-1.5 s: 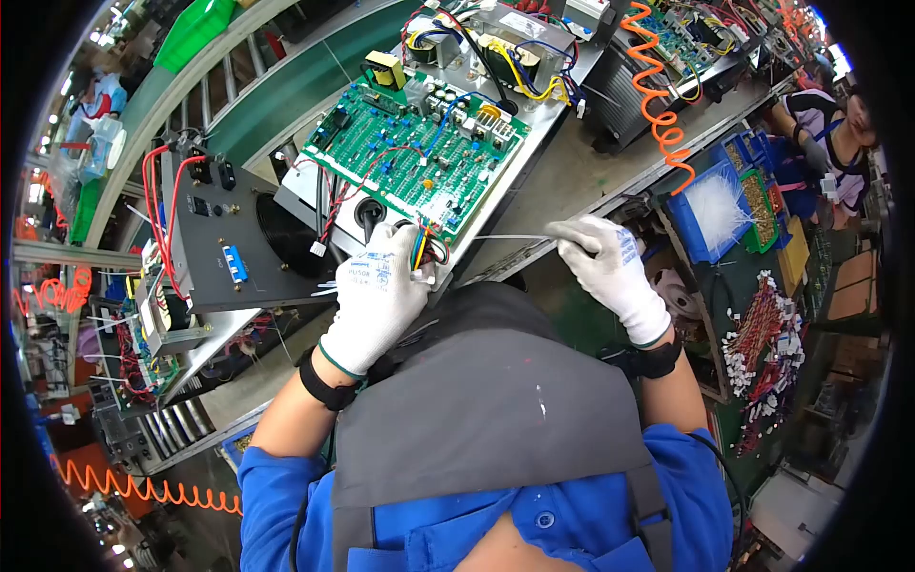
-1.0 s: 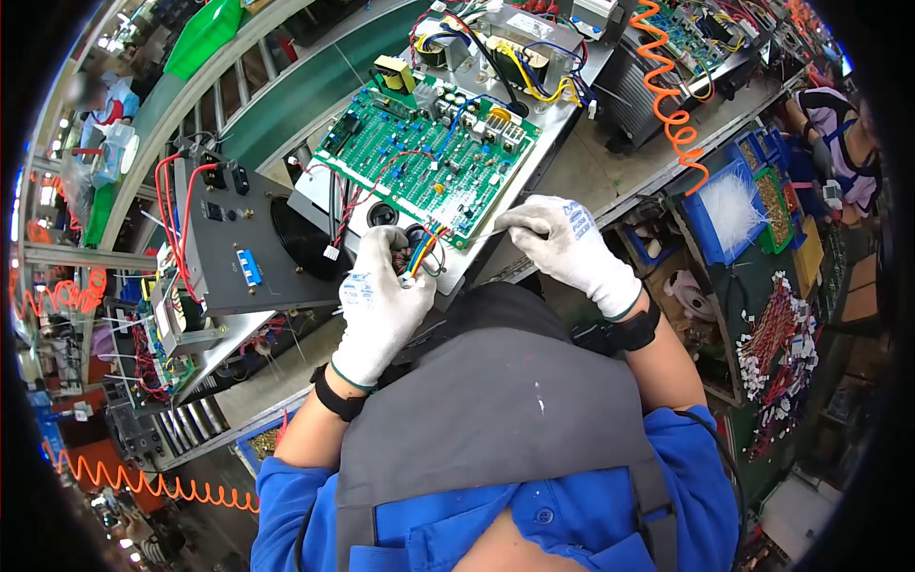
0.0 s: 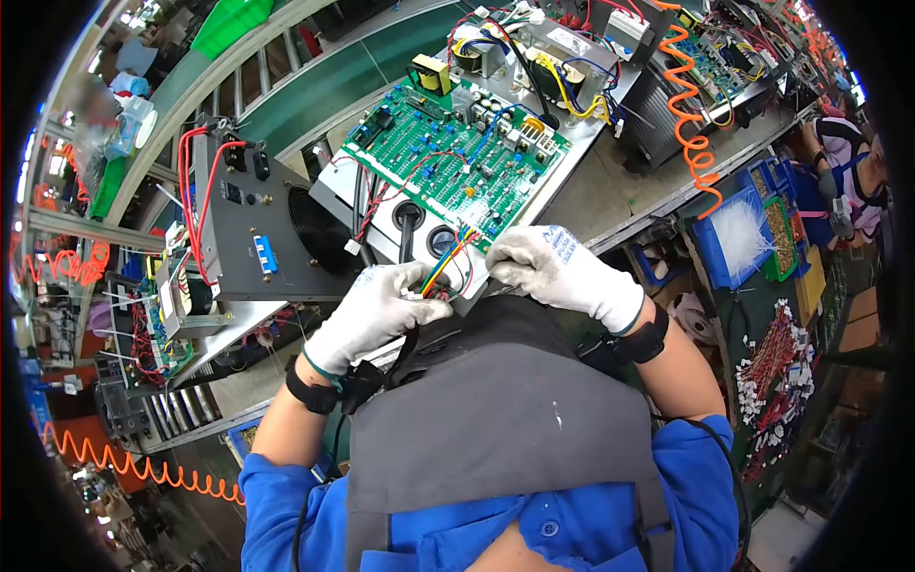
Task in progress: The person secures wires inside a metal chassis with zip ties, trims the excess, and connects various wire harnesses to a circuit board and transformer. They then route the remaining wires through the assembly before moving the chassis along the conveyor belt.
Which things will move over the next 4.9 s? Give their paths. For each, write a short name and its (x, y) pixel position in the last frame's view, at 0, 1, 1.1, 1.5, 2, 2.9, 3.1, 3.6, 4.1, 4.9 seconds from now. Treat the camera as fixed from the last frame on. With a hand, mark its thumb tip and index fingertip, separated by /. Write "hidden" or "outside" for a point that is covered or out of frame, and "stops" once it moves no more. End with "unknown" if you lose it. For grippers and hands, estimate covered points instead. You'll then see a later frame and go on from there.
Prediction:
single white zip tie: (478, 252) hidden hidden hidden hidden (480, 294) (479, 291) (477, 283) (483, 280) (491, 288)
multicolored wire bundle: (442, 269) (437, 266) (440, 263) (446, 259) (461, 252) (456, 248) (459, 247) (453, 244) (457, 239) (443, 247)
left hand: (441, 308)/(439, 283) (435, 317)/(439, 293) (448, 311)/(447, 290) (455, 298)/(455, 296) (460, 273)/(460, 267) (456, 299)/(479, 252) (465, 289)/(481, 258) (464, 279)/(458, 271) (447, 273)/(450, 266) (464, 305)/(482, 282)
right hand: (499, 275)/(499, 267) (498, 279)/(493, 265) (493, 281)/(489, 269) (489, 280)/(488, 267) (490, 297)/(483, 276) (490, 287)/(478, 261) (485, 294)/(478, 268) (474, 301)/(496, 279) (499, 290)/(502, 283) (502, 293)/(502, 288)

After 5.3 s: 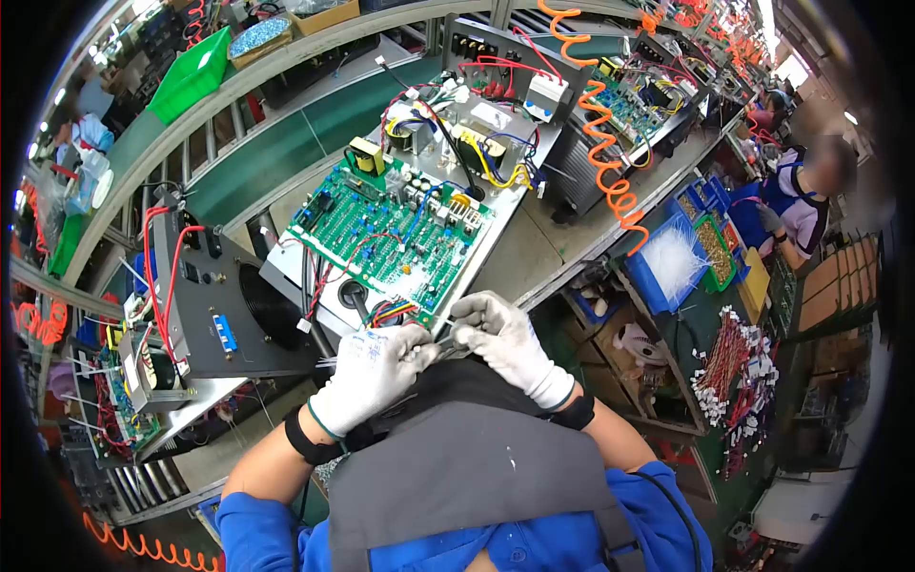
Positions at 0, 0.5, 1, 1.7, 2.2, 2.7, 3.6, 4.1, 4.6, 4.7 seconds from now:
single white zip tie: (442, 340) (439, 344) (439, 346) (438, 346) (411, 357) (408, 375) (405, 408) stops
bunch of white zip ties: (327, 363) (328, 362) (325, 358) (328, 361) (305, 342) (309, 340) hidden hidden hidden hidden
multicolored wire bundle: (396, 312) (397, 311) (395, 309) (392, 309) (403, 307) (391, 312) (361, 357) stops
left hand: (433, 351)/(427, 342) (432, 358)/(421, 349) (429, 361)/(420, 351) (431, 360)/(420, 353) (393, 340)/(386, 330) (406, 368)/(422, 349) (398, 415)/(354, 407) (411, 389)/(366, 368) (396, 132)/(363, 122) (408, 112)/(385, 113)
right hand: (456, 331)/(452, 316) (450, 354)/(442, 338) (454, 350)/(449, 336) (446, 357)/(435, 342) (429, 382)/(417, 374) (407, 334)/(399, 329) (568, 56)/(573, 28) (568, 74)/(558, 60) (591, 109)/(587, 59) (613, 99)/(619, 52)

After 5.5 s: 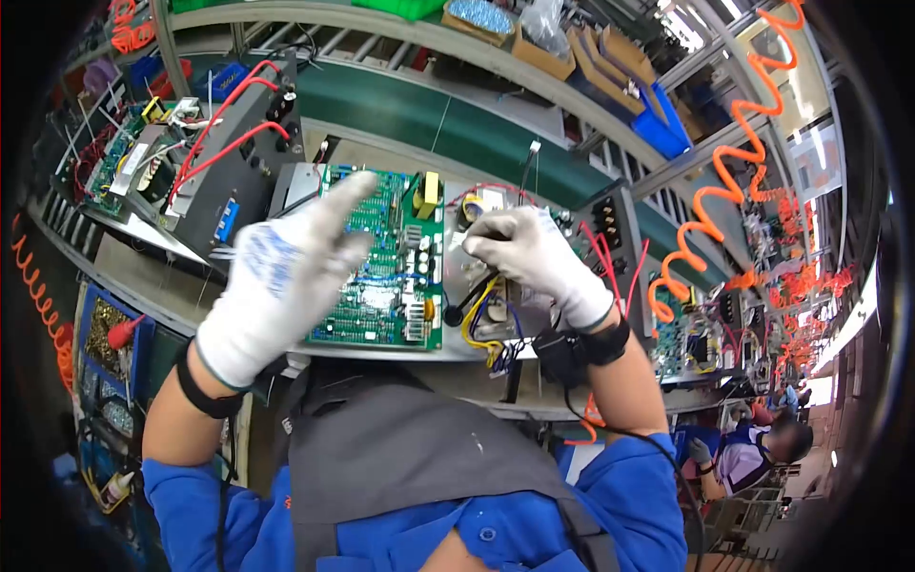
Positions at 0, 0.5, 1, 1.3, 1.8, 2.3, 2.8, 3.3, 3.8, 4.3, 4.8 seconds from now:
twisted red and black wire with white connector: (489, 193) (470, 192) (473, 190) (474, 189) (451, 191) (449, 202) (447, 200) (442, 213) (478, 256) hidden hidden
thin red and black board lead: (405, 266) (405, 266) (383, 268) (370, 269) (348, 271) (347, 264) (349, 263) (358, 250) hidden hidden hidden
left hand: (355, 240)/(367, 183) (284, 296)/(291, 274) (318, 262)/(333, 242) (322, 262)/(333, 241) (322, 247)/(330, 236) (324, 246)/(329, 239) (324, 245)/(330, 238) (334, 244)/(335, 234) (416, 294)/(423, 251) (419, 321)/(416, 304) (455, 327)/(461, 277)
right hand: (472, 249)/(469, 249) (451, 235)/(458, 232) (445, 231)/(447, 221) (442, 234)/(457, 235) (445, 228)/(458, 233) (448, 232)/(461, 230) (440, 236)/(455, 234) (442, 236)/(452, 220) (460, 300)/(448, 285) (453, 327)/(460, 284) (495, 316)/(482, 303)

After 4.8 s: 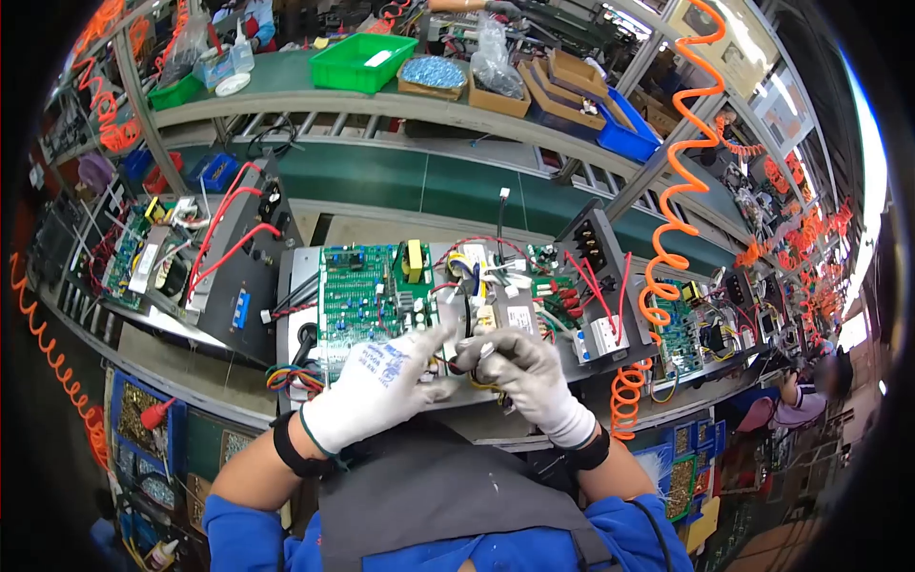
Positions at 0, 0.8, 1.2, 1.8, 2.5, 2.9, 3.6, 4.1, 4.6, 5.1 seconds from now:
bunch of white zip ties: hidden hidden hidden hidden hidden (383, 199) (349, 166) hidden hidden hidden
twisted red and black wire with white connector: hidden (453, 333) (453, 337) (445, 288) (445, 288) (445, 288) (445, 288) (445, 288) (460, 235) (484, 287)
thin red and black board lead: hidden (415, 399) (411, 395) hidden hidden (371, 353) (371, 353) hidden hidden hidden
white cable bundle with connectors: (489, 272) hidden hidden hidden (509, 227) (507, 205) (489, 212) (515, 205) stops
black cable with white connector: (500, 219) (500, 219) (500, 219) (500, 219) (500, 219) (500, 219) (500, 219) (500, 219) (534, 316) (558, 399)
left hand: (451, 375)/(449, 332) (393, 431)/(388, 418) (388, 426)/(386, 413) (316, 388)/(326, 339) (466, 282)/(480, 266) (474, 230)/(472, 216) (449, 178)/(450, 167) (446, 262)/(442, 267) (488, 200)/(474, 211) (513, 252)/(504, 263)
right hand: (484, 360)/(472, 351) (442, 298)/(448, 296) (442, 295)/(447, 290) (490, 242)/(488, 239) (486, 170)/(487, 155) (597, 270)/(582, 263) (488, 228)/(478, 227) (572, 219)/(567, 223) (559, 272)/(563, 277) (565, 436)/(559, 425)

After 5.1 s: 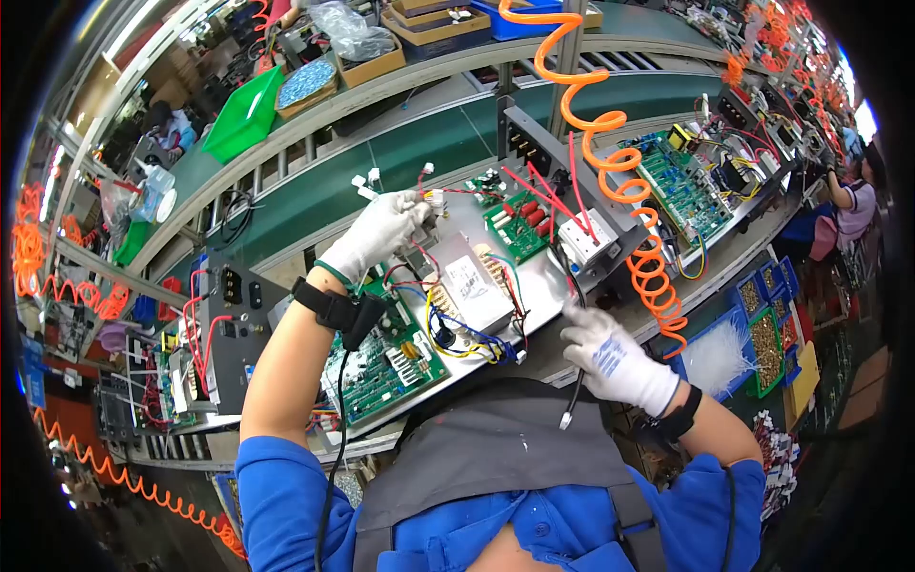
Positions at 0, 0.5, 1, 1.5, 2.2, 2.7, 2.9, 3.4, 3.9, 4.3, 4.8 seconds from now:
bunch of white zip ties: hidden hidden hidden hidden (235, 321) (235, 323) (241, 321) (215, 337) hidden hidden hidden
twisted red and black wire with white connector: (426, 255) (433, 244) (437, 248) (450, 235) (462, 236) (466, 244) (465, 245) (445, 231) hidden hidden hidden
black cable with white connector: (576, 322) (559, 276) stops
red and green transformer wires: (513, 293) (513, 293) (513, 293) (513, 293) (513, 293) (513, 293) (513, 293) (513, 293) (513, 293) (513, 293) (537, 301)
left hand: (430, 208)/(431, 222) (436, 191)/(438, 199) (416, 172)/(415, 166) (423, 177)/(418, 183) (174, 285)/(177, 260) (247, 291)/(252, 283) (254, 292)/(260, 284) (230, 301)/(237, 285) (488, 364)/(418, 188) (434, 295)/(426, 247) (438, 442)/(434, 418)
right hand: (588, 365)/(574, 357) (531, 210)/(530, 212) (457, 117)/(453, 126) (465, 146)/(456, 147) (474, 176)/(477, 167) (473, 175)/(478, 170) (469, 180)/(477, 173) (436, 173)/(441, 165) (604, 377)/(582, 353) (718, 346)/(726, 324) (544, 334)/(532, 308)

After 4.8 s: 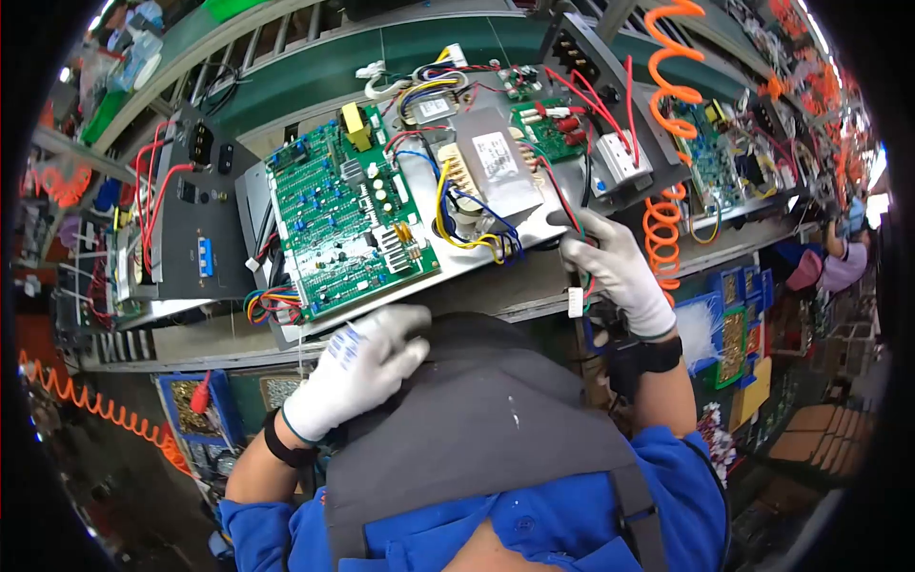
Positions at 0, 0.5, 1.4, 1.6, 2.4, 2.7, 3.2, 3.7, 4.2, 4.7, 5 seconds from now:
yellow and blue transformer wires: (465, 226) (412, 246) (415, 262) stops
red and green transformer wires: (565, 207) (578, 210) (541, 202) stops
twisted red and black wire with white plug: hidden hidden (386, 87) (380, 69) (479, 34) (490, 45) (501, 99) (488, 114) (492, 116) (477, 100) (477, 100)
left hand: (422, 351)/(420, 320) (391, 295)/(385, 312) (378, 108)/(387, 102) (386, 96)/(392, 94) (459, 81)/(454, 98) (471, 90)/(460, 102) (451, 101)/(491, 85) (443, 104)/(464, 98) (441, 102)/(466, 95) (414, 54)/(420, 34) (321, 58)/(331, 39)
right hand: (567, 243)/(556, 214) (600, 264)/(597, 262) (400, 101)/(368, 44) (392, 51)/(383, 38) (522, 1)/(503, 0) outside (522, 33)/(526, 41) (538, 117)/(544, 115) (529, 120)/(541, 114) (561, 119)/(548, 107) (582, 128)/(566, 115)

